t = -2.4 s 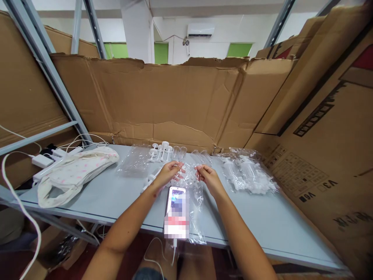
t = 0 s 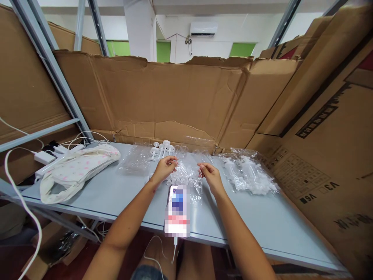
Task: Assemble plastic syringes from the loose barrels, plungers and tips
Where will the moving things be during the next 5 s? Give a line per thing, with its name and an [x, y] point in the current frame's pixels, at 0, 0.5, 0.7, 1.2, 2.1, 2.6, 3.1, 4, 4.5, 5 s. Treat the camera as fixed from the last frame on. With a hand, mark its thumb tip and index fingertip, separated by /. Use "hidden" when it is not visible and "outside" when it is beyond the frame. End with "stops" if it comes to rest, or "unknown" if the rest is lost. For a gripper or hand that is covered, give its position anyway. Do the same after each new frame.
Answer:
clear plastic bag: [191, 159] [191, 148] [193, 151] [187, 162] [188, 161] [187, 162] [186, 163] [187, 167] [187, 164] [188, 153]
left hand: [179, 163]/[178, 162] [178, 164]/[178, 164] [180, 167]/[180, 160] [175, 161]/[173, 154] [181, 163]/[176, 165] [179, 166]/[176, 160] [174, 170]/[180, 165] [186, 172]/[188, 170] [181, 168]/[185, 162] [176, 166]/[178, 147]
right hand: [201, 165]/[199, 166] [196, 167]/[194, 168] [199, 166]/[197, 166] [198, 170]/[196, 160] [198, 166]/[196, 167] [195, 169]/[197, 162] [195, 170]/[193, 167] [190, 171]/[188, 164] [194, 170]/[190, 160] [193, 173]/[194, 155]

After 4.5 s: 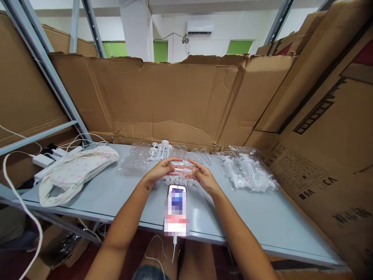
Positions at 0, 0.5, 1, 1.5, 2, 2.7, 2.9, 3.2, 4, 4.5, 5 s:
clear plastic bag: [184, 163] [184, 152] [161, 134] [137, 156] [133, 159] stops
clear syringe with white plunger: hidden hidden [156, 176] [156, 176] [156, 176] [182, 160] [186, 159] [192, 158] [202, 165] [202, 165] [199, 173]
white syringe nozzle tip: hidden hidden [146, 185] [146, 185] [146, 185] hidden hidden hidden [182, 170] [184, 171] [180, 173]
left hand: [179, 167]/[183, 161] [174, 165]/[175, 146] [150, 153]/[147, 136] [121, 165]/[124, 155] [150, 170]/[148, 161] [174, 169]/[175, 157] [180, 164]/[190, 159] [185, 164]/[201, 161] [186, 173]/[185, 169] [186, 176]/[182, 179] [179, 165]/[178, 176]
right hand: [192, 169]/[188, 159] [191, 172]/[192, 154] [196, 171]/[199, 152] [194, 168]/[193, 156] [194, 167]/[192, 162] [193, 168]/[199, 155] [194, 169]/[201, 154] [196, 167]/[201, 158] [195, 168]/[192, 168] [196, 170]/[195, 167] [188, 181]/[191, 168]

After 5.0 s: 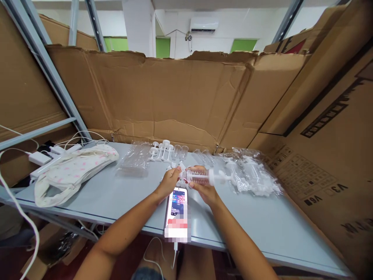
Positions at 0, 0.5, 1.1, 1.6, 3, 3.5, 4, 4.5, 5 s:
clear syringe with white plunger: [202, 176] [206, 169] [204, 175] [205, 170] [207, 169] [205, 169] [198, 163] [185, 175] [185, 173]
white syringe nozzle tip: [182, 175] [186, 175] [184, 176] [184, 173] [164, 161] hidden hidden hidden hidden
left hand: [182, 167]/[180, 178] [191, 181]/[187, 171] [183, 169]/[184, 184] [187, 176]/[187, 173] [164, 163]/[165, 160] [162, 167]/[166, 164] [168, 167]/[170, 164] [179, 171]/[188, 163] [181, 170]/[185, 163]
right hand: [191, 185]/[194, 170] [197, 173]/[196, 170] [193, 182]/[195, 170] [194, 176]/[195, 168] [196, 175]/[198, 165] [196, 174]/[198, 167] [197, 171]/[192, 169] [192, 179]/[185, 184] [188, 180]/[186, 178]

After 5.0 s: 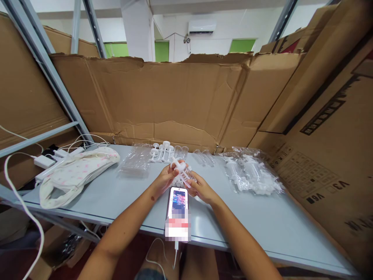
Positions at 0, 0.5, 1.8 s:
left hand: [179, 170]/[184, 164] [181, 170]/[183, 163] [170, 158]/[177, 160]
right hand: [187, 179]/[185, 178] [185, 182]/[185, 177] [182, 189]/[182, 178]

